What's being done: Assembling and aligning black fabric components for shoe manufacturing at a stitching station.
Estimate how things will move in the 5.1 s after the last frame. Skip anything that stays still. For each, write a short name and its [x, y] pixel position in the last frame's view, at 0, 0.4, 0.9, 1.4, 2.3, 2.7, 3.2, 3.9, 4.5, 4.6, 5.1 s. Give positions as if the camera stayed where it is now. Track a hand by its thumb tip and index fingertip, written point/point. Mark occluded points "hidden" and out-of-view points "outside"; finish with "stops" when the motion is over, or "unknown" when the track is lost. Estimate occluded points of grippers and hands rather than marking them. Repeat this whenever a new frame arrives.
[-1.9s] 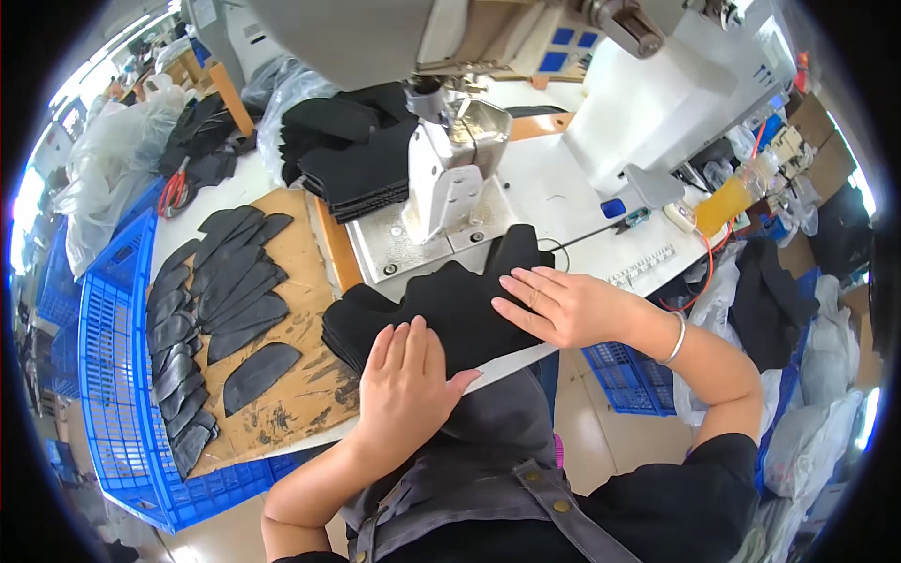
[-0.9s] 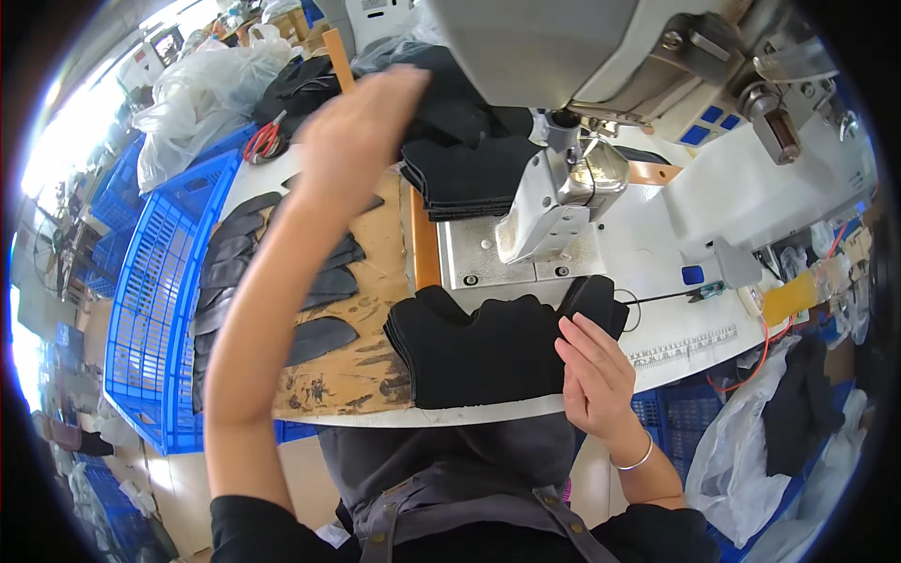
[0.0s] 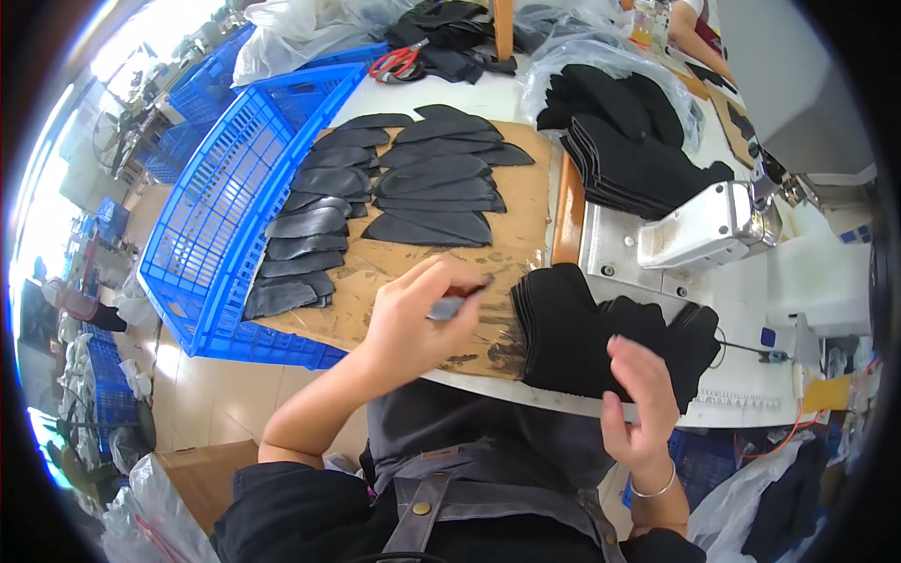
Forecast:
large black scalloped fabric panel: [602, 342] [602, 342] [602, 342] [602, 342] [602, 342] [602, 342] [602, 342] [602, 342] [625, 338] [632, 339] [597, 61]
small curved dark piece: [450, 304] [635, 354] [638, 368] [634, 368] [617, 366] [656, 367] [655, 379] [637, 369] hidden hidden hidden
left hand: [476, 309]/[476, 303] [596, 343]/[592, 312] [604, 380]/[585, 356] [601, 380]/[587, 357] [582, 365]/[557, 351] [591, 407]/[631, 346] [580, 422]/[638, 372] [580, 426]/[633, 373] [588, 401]/[598, 346] [598, 393]/[621, 344] [516, 100]/[539, 64]
right hand: [605, 389]/[614, 354] [636, 369]/[639, 353] [629, 392]/[641, 356] [630, 388]/[641, 354] [627, 390]/[649, 355] [626, 385]/[648, 352] [661, 377]/[676, 379] [623, 404]/[646, 349] [669, 392]/[664, 361] [676, 385]/[673, 358] [659, 385]/[659, 353]

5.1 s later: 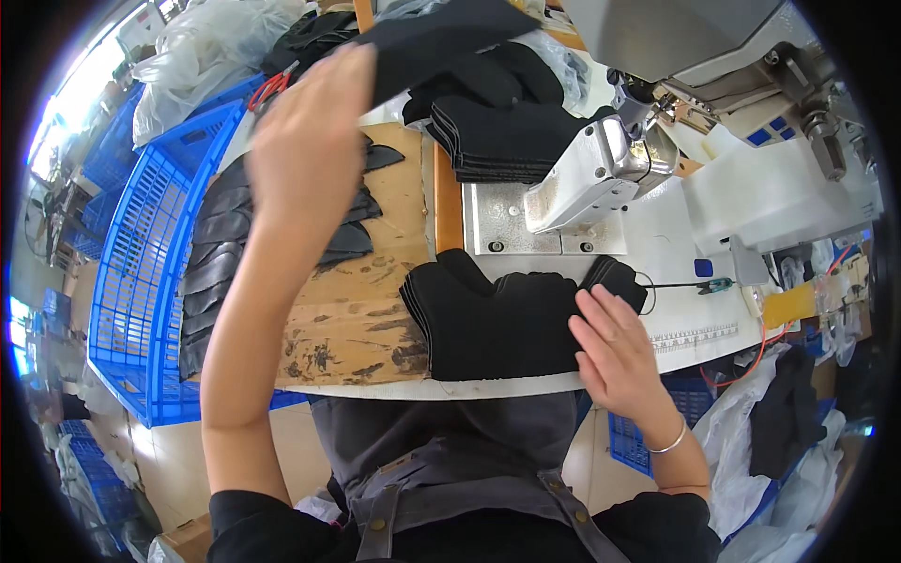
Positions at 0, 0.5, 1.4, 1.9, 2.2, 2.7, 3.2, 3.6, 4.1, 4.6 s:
large black scalloped fabric panel: [436, 42] [504, 133] stops
small curved dark piece: [346, 249] [346, 249] [312, 241] [347, 289] [324, 297] stops
small curved dark piece: hidden hidden hidden [316, 228] [316, 228] [360, 219] [335, 220] [289, 218] [185, 220] [436, 291]
left hand: [354, 108]/[368, 65] [398, 197]/[396, 188] [323, 204]/[326, 218] [352, 275]/[344, 279] [359, 228]/[362, 206] [367, 226]/[369, 206] [342, 214]/[344, 194] [273, 209]/[276, 208] [164, 205]/[171, 203] [402, 271]/[381, 254]
right hand: [588, 351]/[574, 320] [567, 361]/[553, 336] [552, 349]/[538, 329] [452, 304]/[429, 282] [445, 272]/[429, 252] [413, 225]/[390, 202] [399, 226]/[362, 210] [398, 247]/[376, 235] [383, 237]/[374, 219] [476, 337]/[463, 298]

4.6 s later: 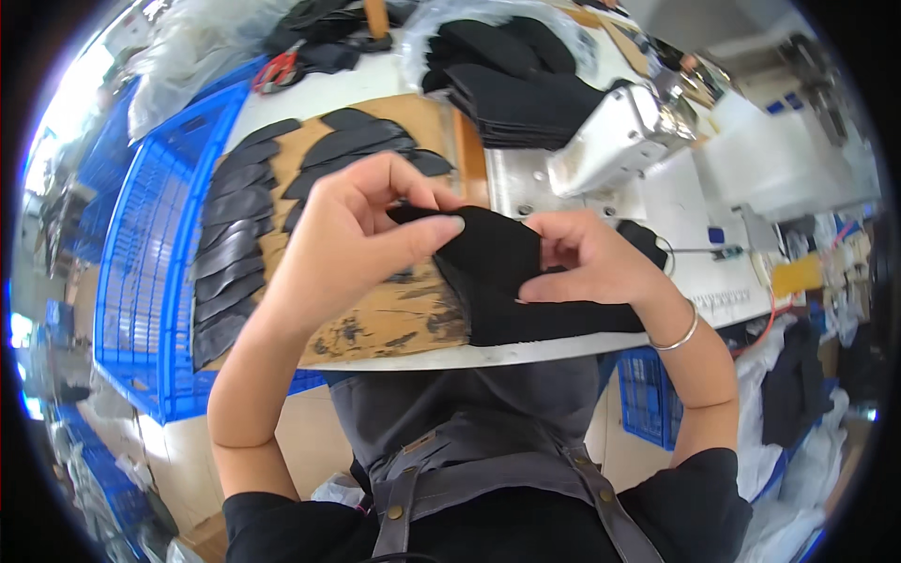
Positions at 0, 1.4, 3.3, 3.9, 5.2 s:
large black scalloped fabric panel: [556, 310] [556, 310] [556, 310] [556, 310] [571, 281]
small curved dark piece: [487, 246] [574, 309] [558, 305] [598, 309] hidden
left hand: [449, 228]/[426, 212] [535, 327]/[511, 308] [525, 323]/[525, 286] [560, 364]/[581, 306] [546, 357]/[530, 278]
right hand: [517, 298]/[501, 259] [588, 336]/[603, 299] [580, 336]/[601, 298] [609, 311]/[628, 310] [626, 326]/[625, 280]

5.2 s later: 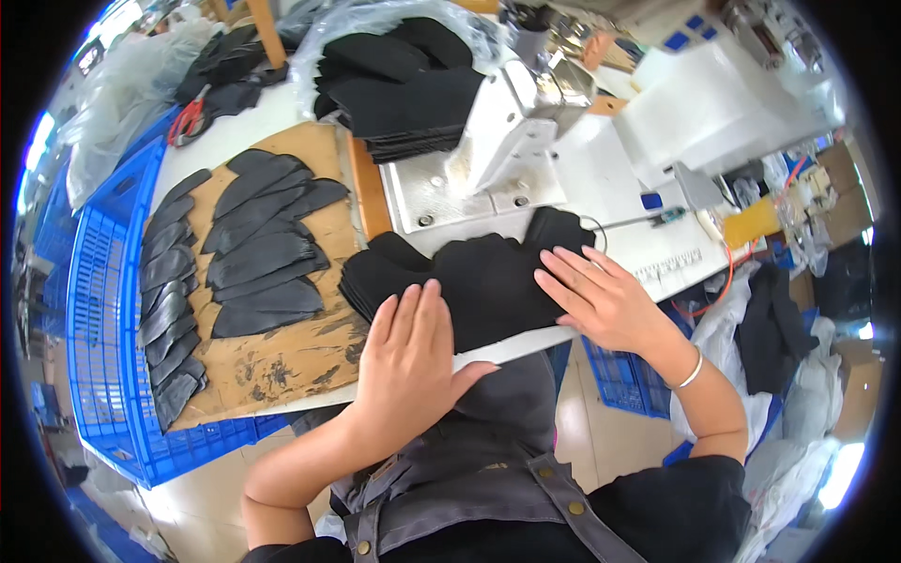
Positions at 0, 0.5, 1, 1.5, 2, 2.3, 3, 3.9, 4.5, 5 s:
large black scalloped fabric panel: [483, 289] [311, 139] [463, 90] [417, 106] stops
small curved dark piece: [262, 259] hidden hidden hidden [296, 249] [278, 244] [412, 312] [484, 316] stops
left hand: [480, 367]/[443, 292] [218, 228]/[232, 147] [438, 145]/[441, 86] [426, 104]/[370, 61] [311, 265]/[298, 230] [277, 242]/[266, 234] [378, 316]/[351, 285] [472, 337]/[438, 335] [470, 340]/[442, 336] [463, 337]/[428, 332]
right hand: [564, 318]/[550, 272] [532, 319]/[532, 268] [524, 325]/[513, 287] [524, 321]/[511, 287] [528, 314]/[519, 284] [523, 319]/[509, 291] [439, 340]/[410, 291] [506, 331]/[513, 303] [504, 333]/[511, 303] [504, 342]/[512, 299]

